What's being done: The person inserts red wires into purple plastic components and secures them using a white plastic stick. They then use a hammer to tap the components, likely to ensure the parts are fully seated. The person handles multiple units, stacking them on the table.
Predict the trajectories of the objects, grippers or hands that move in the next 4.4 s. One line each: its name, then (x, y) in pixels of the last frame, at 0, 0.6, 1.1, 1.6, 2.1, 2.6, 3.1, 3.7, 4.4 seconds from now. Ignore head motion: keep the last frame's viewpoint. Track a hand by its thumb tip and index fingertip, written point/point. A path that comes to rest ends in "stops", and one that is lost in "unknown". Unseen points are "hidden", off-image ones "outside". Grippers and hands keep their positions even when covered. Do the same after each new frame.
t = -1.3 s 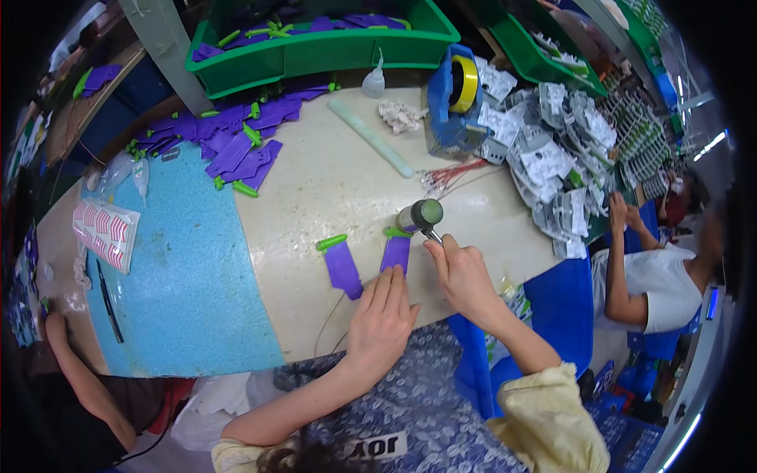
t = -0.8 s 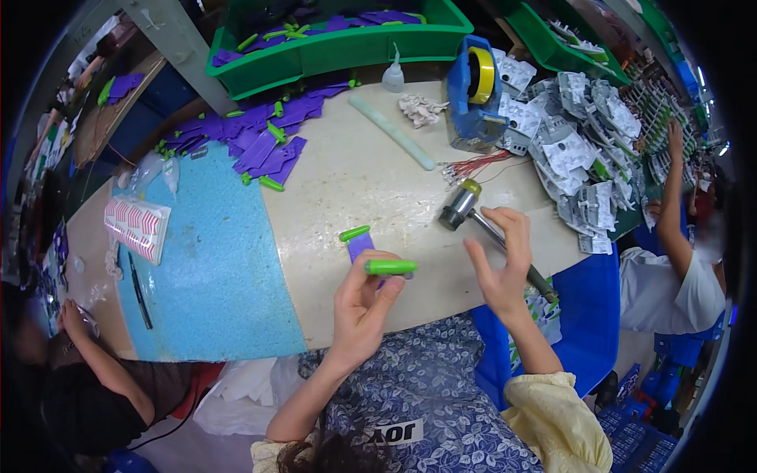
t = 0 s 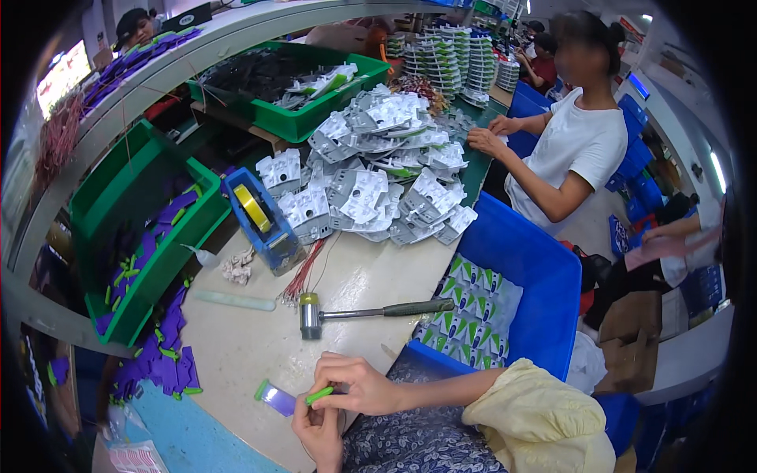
mallet with metal shaft and dark green grip: (358, 313) (358, 313) (358, 313) (358, 313) (358, 345) (344, 319) (345, 318) (445, 370) (452, 428)
purple plastic component with green cap: (321, 397) (308, 395) (326, 410) (330, 394) (343, 382) (337, 376) (310, 414) outside (420, 455)
left hand: (332, 398)/(323, 390) (320, 397)/(300, 385) (324, 409)/(316, 399) (332, 393)/(325, 386) (363, 409)/(345, 386) (363, 395)/(344, 379) (323, 406)/(316, 398) outside (427, 457)/(421, 456)
right hand: (317, 406)/(313, 395) (327, 383)/(317, 357) (332, 397)/(319, 386) (347, 379)/(336, 361) (353, 365)/(365, 355) (342, 345)/(354, 338) (348, 330)/(360, 325) (446, 398)/(445, 401) (460, 447)/(461, 449)

